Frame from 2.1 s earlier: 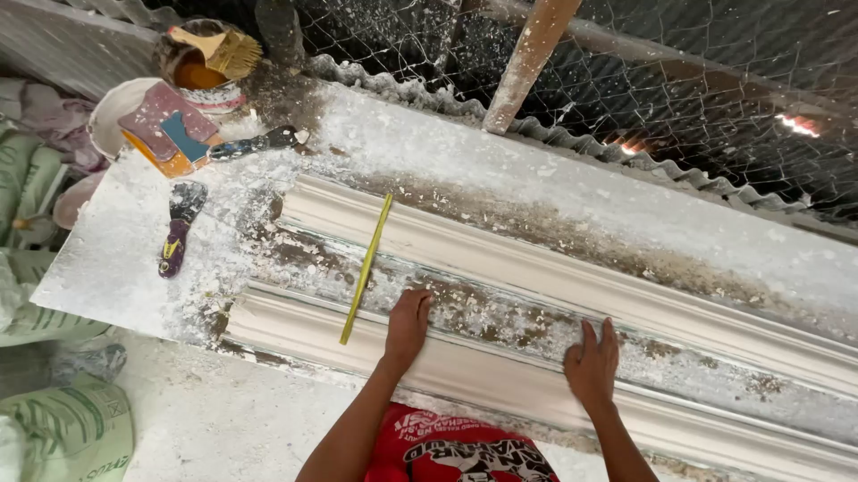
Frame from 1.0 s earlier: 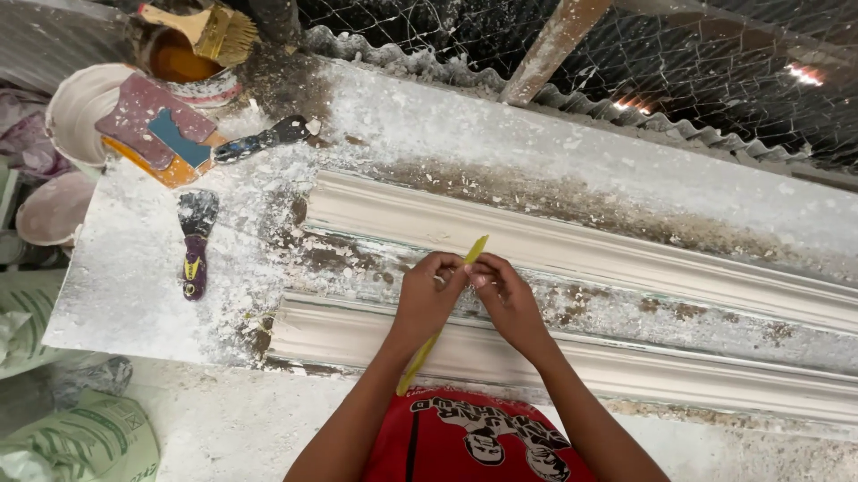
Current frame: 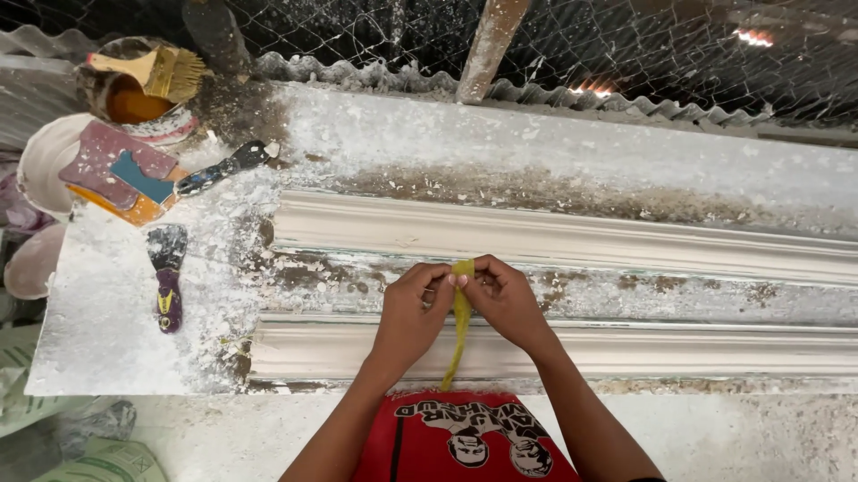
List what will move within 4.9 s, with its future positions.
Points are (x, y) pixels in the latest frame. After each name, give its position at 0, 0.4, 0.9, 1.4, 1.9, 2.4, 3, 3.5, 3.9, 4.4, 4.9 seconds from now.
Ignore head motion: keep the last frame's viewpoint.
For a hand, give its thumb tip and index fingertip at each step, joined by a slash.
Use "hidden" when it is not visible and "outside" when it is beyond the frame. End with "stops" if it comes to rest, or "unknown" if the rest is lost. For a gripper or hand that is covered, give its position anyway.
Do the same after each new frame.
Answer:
yellow plastic strip: (461, 308) (451, 313) (451, 311) (444, 300) (607, 274) (475, 319) (478, 314) (456, 316) (448, 318) (441, 311) (669, 271)
thin yellow plastic strand: hidden hidden hidden hidden (393, 295) (368, 290) stops
left hand: (452, 280)/(456, 273) (439, 289)/(434, 281) (446, 286)/(437, 286) (415, 274)/(413, 274) (336, 262)/(332, 258) (469, 308)/(466, 284) (473, 299)/(471, 276) (452, 289)/(453, 287) (442, 291)/(441, 286) (421, 288)/(415, 285) (333, 266)/(329, 262)
right hand: (461, 281)/(458, 277) (443, 286)/(441, 281) (447, 286)/(446, 284) (474, 280)/(472, 283) (662, 264)/(656, 267) (463, 285)/(464, 283) (473, 279)/(465, 275) (463, 287)/(456, 286) (450, 291)/(443, 286) (446, 300)/(441, 293) (756, 262)/(744, 269)

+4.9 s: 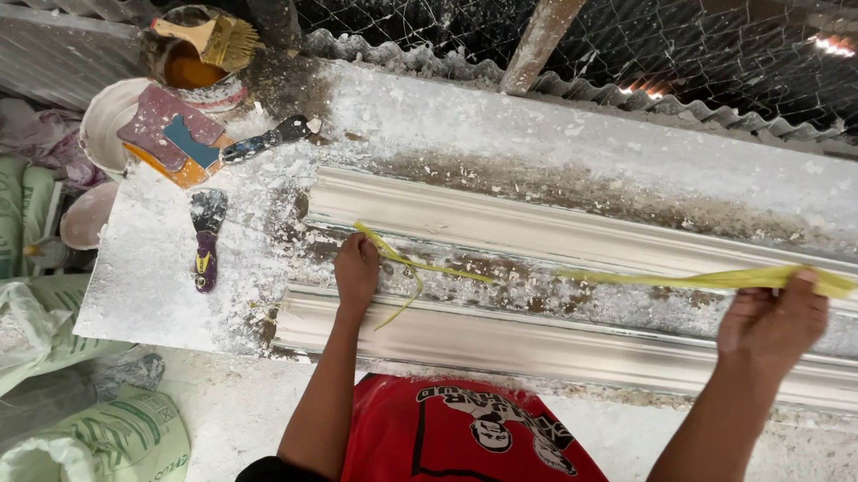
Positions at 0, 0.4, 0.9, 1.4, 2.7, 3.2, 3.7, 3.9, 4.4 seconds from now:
yellow plastic strip: (717, 280) (512, 310) (501, 311) (498, 273) (506, 335) (559, 297) (585, 301) (579, 316) (606, 324)
thin yellow plastic strand: (432, 268) (438, 252) stops
left hand: (368, 242)/(363, 237) (463, 266)/(463, 246) (489, 274)/(490, 264) (450, 253)/(452, 249) (461, 296)/(477, 304) (559, 310)/(561, 323) (589, 312)/(584, 316) (591, 301)/(581, 296) (594, 309)/(597, 309)
right hand: (820, 279)/(804, 286) (515, 274)/(506, 266) (498, 275)/(498, 269) (539, 263)/(534, 266) (523, 299)/(527, 309) (568, 291)/(545, 295) (587, 288)/(567, 295) (585, 289)/(566, 299) (606, 318)/(585, 306)

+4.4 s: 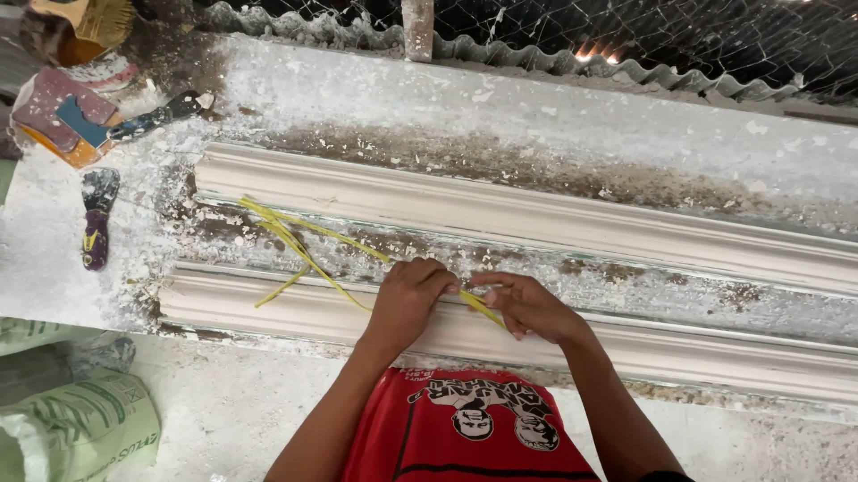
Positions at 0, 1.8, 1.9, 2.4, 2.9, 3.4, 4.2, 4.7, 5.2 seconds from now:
yellow plastic strip: (476, 304) hidden (489, 298) (443, 277) (379, 294) (307, 272) (299, 256) (289, 259) (308, 258)
left hand: (447, 289)/(452, 289) (493, 303)/(500, 283) (489, 306)/(496, 286) (436, 283)/(438, 287) (356, 294)/(366, 294) (272, 285)/(292, 282) (267, 277)/(271, 268) (273, 272)/(286, 273) (290, 264)/(307, 273)
right hand: (485, 298)/(473, 287) (506, 302)/(502, 301) (503, 299)/(500, 298) (442, 277)/(448, 274) (391, 287)/(389, 281) (330, 262)/(329, 259) (328, 242)/(317, 237) (318, 261)/(312, 255) (332, 256)/(328, 252)

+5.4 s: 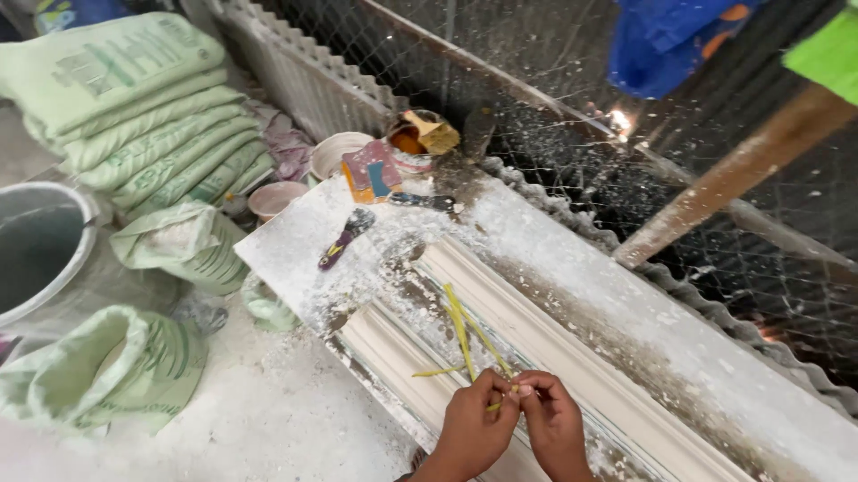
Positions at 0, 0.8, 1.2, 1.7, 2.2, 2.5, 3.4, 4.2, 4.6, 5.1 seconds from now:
yellow plastic strip: (513, 388) (527, 402) (521, 403) (521, 410) (523, 399) (495, 398) (484, 388) (462, 393) (474, 382) (500, 381)
left hand: (517, 389)/(507, 397) (528, 412)/(522, 396) (509, 395)/(514, 396) (507, 427)/(503, 437) (503, 419)/(524, 422) (491, 370)/(503, 367) (463, 379)/(433, 355) (443, 385)/(433, 357) (456, 372)/(468, 368) (489, 390)/(498, 395)
right hand: (524, 391)/(521, 383) (561, 397)/(557, 390) (529, 411)/(518, 408) (537, 409)/(524, 409) (554, 396)/(546, 400) (505, 440)/(511, 439) (510, 400)/(509, 401) (486, 395)/(486, 397) (498, 395)/(499, 396) (515, 396)/(515, 394)

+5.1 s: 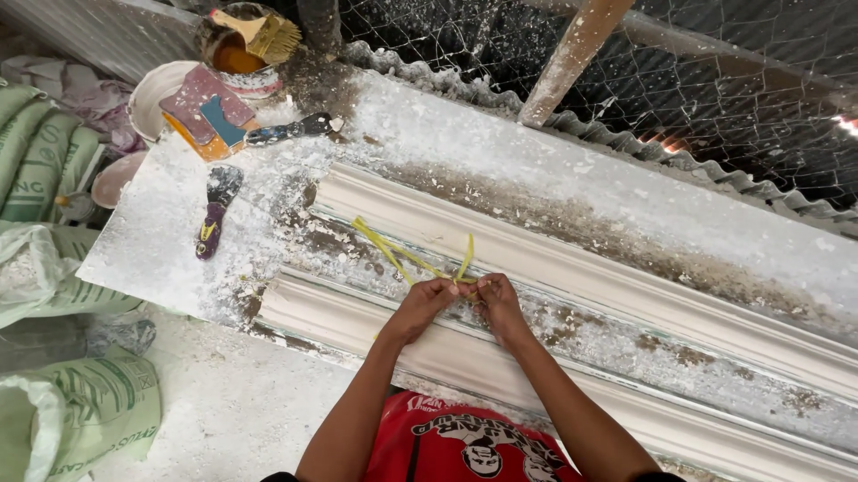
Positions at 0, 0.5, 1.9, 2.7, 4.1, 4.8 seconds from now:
yellow plastic strip: (463, 277) (458, 290) (491, 304) (594, 358) (675, 384) (657, 334)
left hand: (456, 291)/(465, 292) (438, 270)/(433, 266) (478, 310)/(469, 302) (545, 344)/(553, 322) (683, 344)/(680, 340) (627, 323)/(622, 322)
right hand: (482, 283)/(481, 281) (475, 307)/(476, 305) (524, 300)/(523, 303) (639, 303)/(624, 309) (667, 355)/(650, 357) (673, 372)/(657, 352)

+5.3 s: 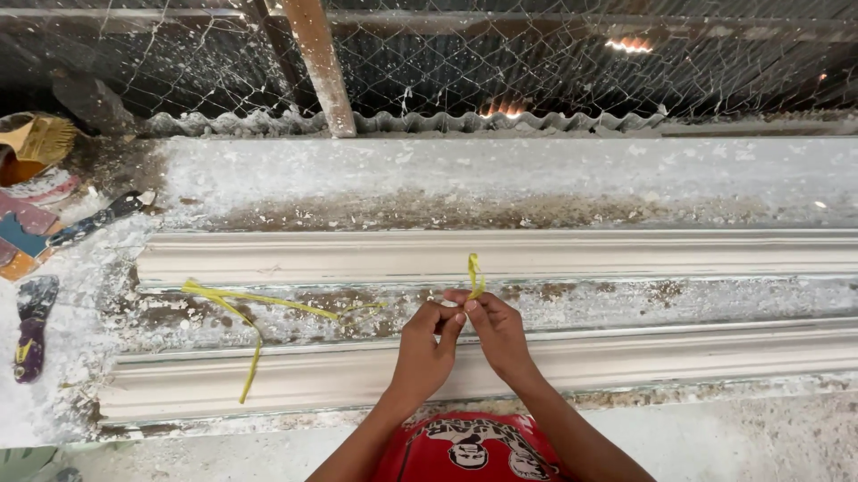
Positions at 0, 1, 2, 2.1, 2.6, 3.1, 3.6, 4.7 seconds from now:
yellow plastic strip: (475, 281) hidden (476, 319) (474, 317) (460, 307) (458, 305) hidden (347, 298)
left hand: (460, 317)/(456, 319) (476, 380)/(484, 386) (469, 317)/(468, 317) (467, 318)/(469, 318) (454, 316)/(459, 307) (447, 311)/(454, 308) (401, 320)/(407, 325) (306, 333)/(325, 333)
right hand: (471, 304)/(456, 300) (487, 380)/(485, 373) (480, 328)/(489, 320) (478, 326)/(490, 320) (468, 306)/(465, 299) (463, 316)/(457, 300) (417, 324)/(416, 319) (375, 294)/(377, 302)

